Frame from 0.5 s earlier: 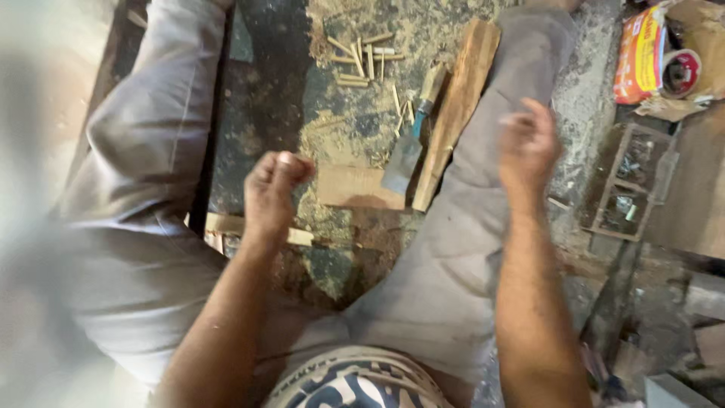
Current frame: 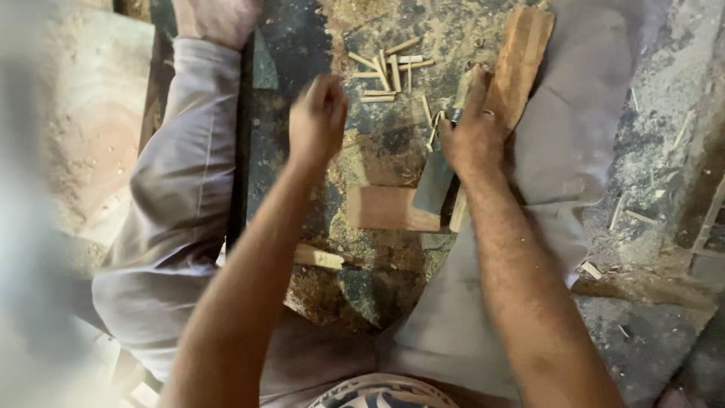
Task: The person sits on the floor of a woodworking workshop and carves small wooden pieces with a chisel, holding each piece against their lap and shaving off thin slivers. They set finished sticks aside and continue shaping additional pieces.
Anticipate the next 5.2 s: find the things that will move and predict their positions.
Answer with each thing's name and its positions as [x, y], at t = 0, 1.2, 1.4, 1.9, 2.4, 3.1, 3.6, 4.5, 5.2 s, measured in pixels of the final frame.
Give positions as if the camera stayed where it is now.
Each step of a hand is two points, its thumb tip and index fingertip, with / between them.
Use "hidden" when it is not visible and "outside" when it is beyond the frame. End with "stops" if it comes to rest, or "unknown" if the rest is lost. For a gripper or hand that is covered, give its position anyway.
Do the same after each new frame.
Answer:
wood-handled chisel with blue neck: [450, 134] [484, 146] [479, 164] [496, 173] [499, 167] [487, 168] [478, 179] [460, 210] [483, 269]
small wooden peg: hidden [299, 183] [314, 182] [322, 195] [310, 189] [329, 205] [356, 205] [379, 210] [427, 226]
left hand: [343, 95]/[340, 78] [293, 190]/[292, 160] [298, 184]/[300, 162] [323, 204]/[318, 180] [284, 181]/[302, 150] [338, 219]/[308, 155] [364, 220]/[359, 194] [358, 200]/[370, 183] [424, 238]/[425, 228]
right hand: [443, 120]/[490, 67] [469, 129]/[505, 111] [467, 155]/[496, 145] [509, 154]/[510, 158] [520, 143]/[520, 152] [499, 145]/[500, 152] [485, 156]/[487, 161] [461, 169]/[470, 171] [610, 374]/[541, 311]

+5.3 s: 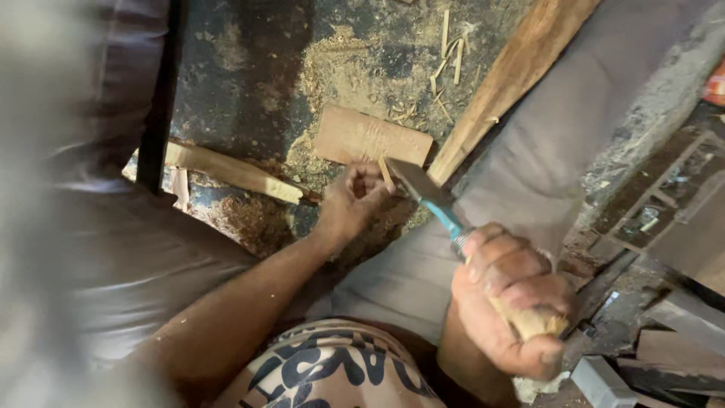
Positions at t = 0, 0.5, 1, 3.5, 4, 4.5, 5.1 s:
wood-handled chisel with blue neck: [462, 238] [427, 234] [461, 250] hidden [471, 187] [459, 208] [452, 175]
small wooden peg: [386, 175] [379, 175] [392, 174] hidden hidden [409, 155] [410, 152]
left hand: [383, 186]/[383, 176] [383, 193]/[392, 194] [395, 187]/[396, 200] [412, 135]/[420, 128] [413, 160]/[415, 165] [409, 167]/[409, 175] [411, 165]/[407, 174]
right hand: [567, 354]/[517, 294] [498, 332]/[459, 289] [571, 347]/[520, 294] unknown

